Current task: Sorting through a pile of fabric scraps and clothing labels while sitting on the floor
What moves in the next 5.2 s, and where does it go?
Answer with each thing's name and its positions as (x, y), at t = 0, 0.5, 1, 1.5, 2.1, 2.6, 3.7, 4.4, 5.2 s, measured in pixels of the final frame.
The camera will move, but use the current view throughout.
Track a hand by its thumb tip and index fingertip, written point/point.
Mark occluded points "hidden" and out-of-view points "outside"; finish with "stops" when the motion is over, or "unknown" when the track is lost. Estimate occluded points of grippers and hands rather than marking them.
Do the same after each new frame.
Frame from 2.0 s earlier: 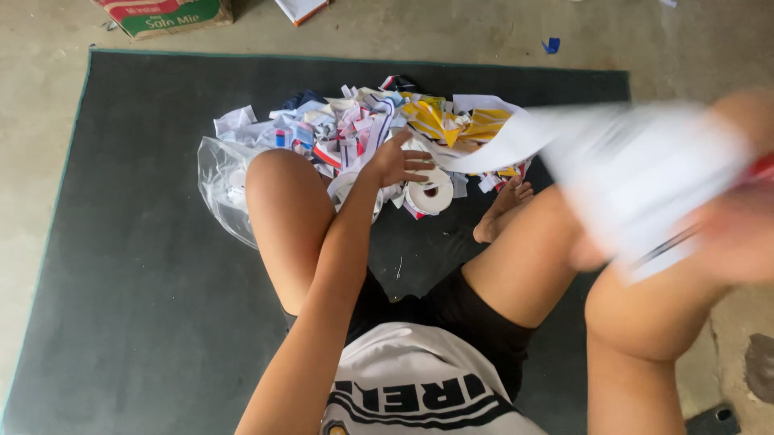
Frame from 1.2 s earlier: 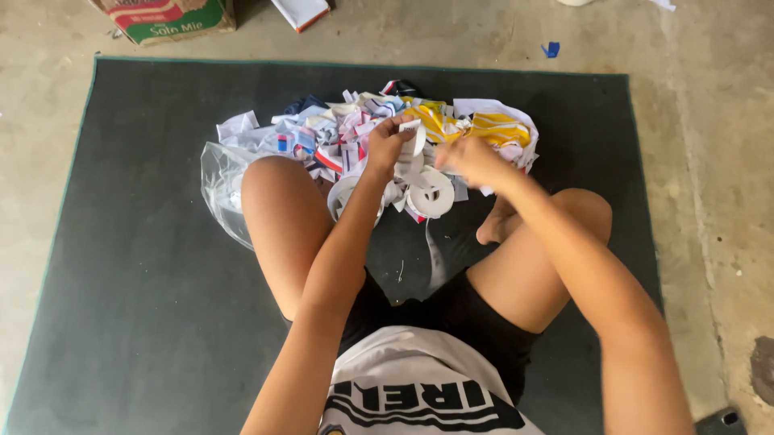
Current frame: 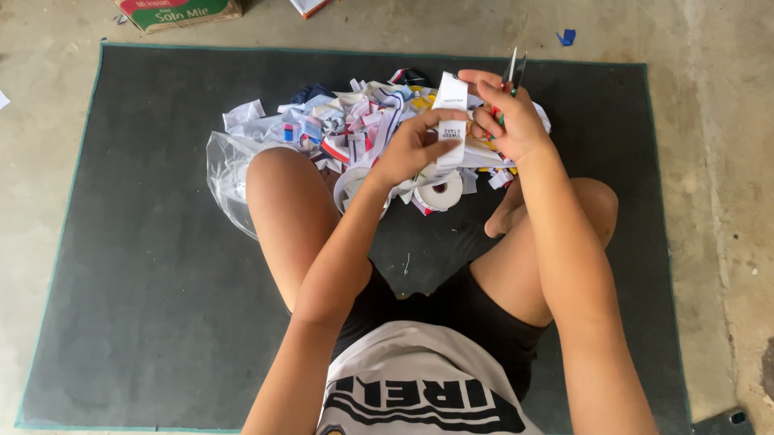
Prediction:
red and green thread snips: (509, 87) (582, 62) (524, 73) (466, 138) (489, 121) (490, 115) (490, 122) (478, 128) (475, 128)
long white printed label strip: (451, 121) (499, 108) (418, 139) (433, 138) (447, 129) (434, 130) (448, 139) (458, 150) (458, 151)
left hand: (458, 142)/(467, 119) (460, 187)/(481, 169) (428, 134)/(438, 103) (421, 105)/(416, 66) (444, 131)/(437, 93) (435, 123)/(430, 94) (449, 146)/(450, 90) (462, 164)/(472, 105) (461, 164)/(467, 105)
right hand: (482, 83)/(464, 74) (564, 40)/(556, 33) (496, 81)/(495, 78) (438, 156)/(453, 159) (458, 136)/(461, 138) (470, 131)/(488, 126) (486, 124)/(494, 109) (484, 116)/(488, 106) (474, 116)/(484, 108)

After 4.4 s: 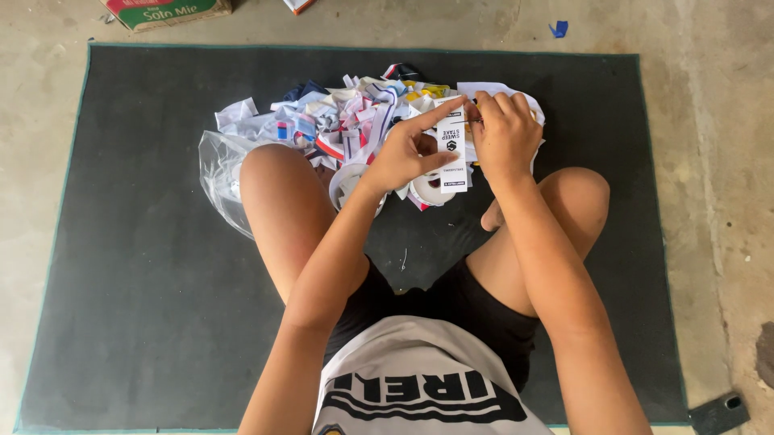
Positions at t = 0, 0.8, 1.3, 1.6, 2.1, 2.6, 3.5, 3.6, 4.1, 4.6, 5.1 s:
red and green thread snips: (470, 121) (468, 121) (468, 121) (469, 122) hidden hidden hidden hidden hidden hidden (502, 128)
long white printed label strip: (451, 143) (451, 144) (452, 144) (451, 144) (451, 143) (452, 144) (452, 143) (452, 144) (454, 146) (453, 144) (448, 110)
right hand: (477, 108)/(480, 98) (467, 108)/(476, 100) (466, 105)/(477, 100) (468, 107)/(474, 99) (467, 105)/(473, 101) (476, 111)/(472, 102) (473, 108)/(471, 106) (472, 108)/(470, 106) (468, 109)/(468, 109) (467, 111)/(469, 110) (486, 101)/(483, 99)

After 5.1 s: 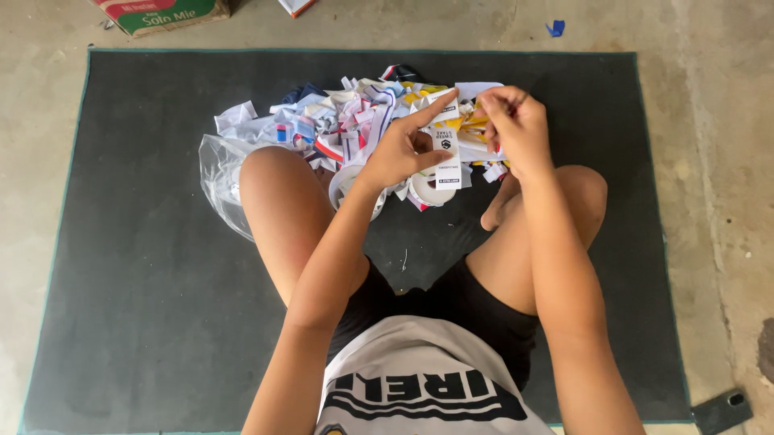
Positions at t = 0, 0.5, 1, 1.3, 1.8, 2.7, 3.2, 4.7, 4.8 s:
red and green thread snips: (499, 127) (504, 116) (519, 109) (516, 109) (506, 110) (477, 152) (477, 155) (483, 135) (479, 135)
long white printed label strip: (445, 109) (447, 116) (452, 116) (450, 116) (442, 121) (421, 131) (423, 131) (453, 153) (453, 153)
left hand: (450, 157)/(454, 93) (432, 155)/(439, 100) (367, 174)/(366, 167) (361, 176)/(361, 167) (422, 130)/(416, 103) (411, 116)/(412, 75) (416, 123)/(410, 88) (455, 167)/(463, 112) (453, 168)/(461, 113)
right hand: (483, 99)/(480, 98) (475, 107)/(465, 102) (486, 98)/(478, 93) (483, 101)/(475, 96) (472, 105)/(463, 102) (457, 169)/(448, 164) (457, 165)/(447, 156) (478, 119)/(492, 114) (474, 120)/(486, 115)

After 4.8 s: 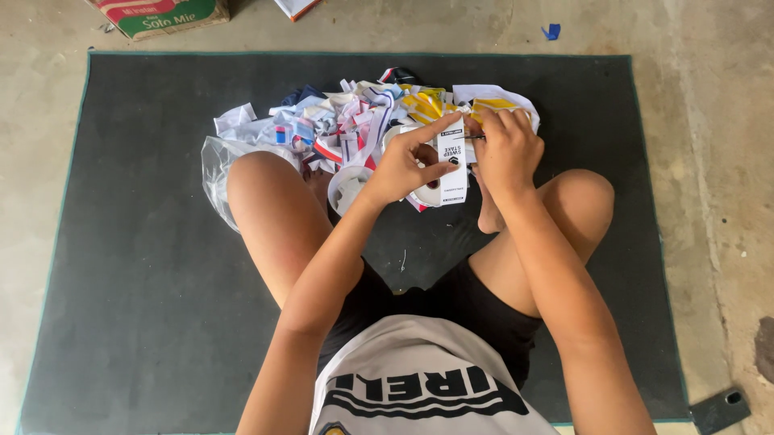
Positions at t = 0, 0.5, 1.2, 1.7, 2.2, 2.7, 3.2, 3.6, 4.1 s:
right hand: (471, 122)/(483, 117) (473, 138)/(471, 113) (472, 133)/(469, 111) (473, 126)/(468, 111) (471, 121)/(466, 110) (468, 118)/(464, 112) stops

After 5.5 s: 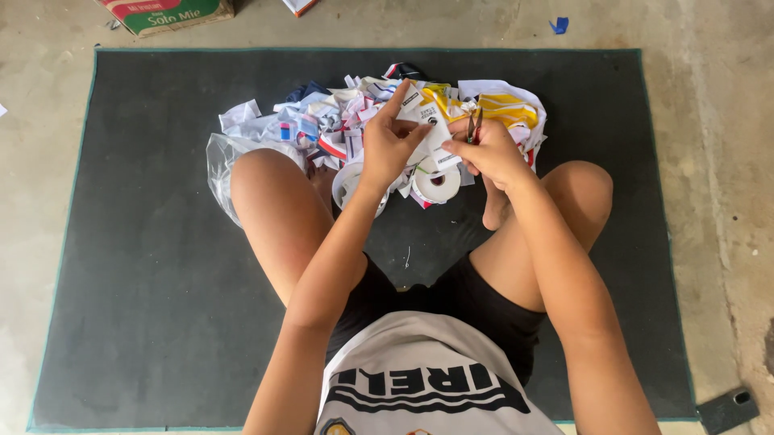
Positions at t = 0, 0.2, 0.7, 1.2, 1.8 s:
red and green thread snips: (473, 127) (472, 134) (480, 129) (489, 122) (501, 121)
long white printed label strip: (411, 101) (422, 145) stops
white printed clothing label: (437, 134) (457, 107) (420, 120) (440, 150) hidden
left hand: (425, 129)/(404, 86) (425, 126)/(405, 92) (422, 127)/(408, 96) (437, 145)/(435, 100) (360, 170)/(357, 159)
right hand: (447, 145)/(449, 129) (460, 130)/(461, 123) (431, 146)/(430, 135) (456, 127)/(451, 115) (468, 122)/(466, 119)

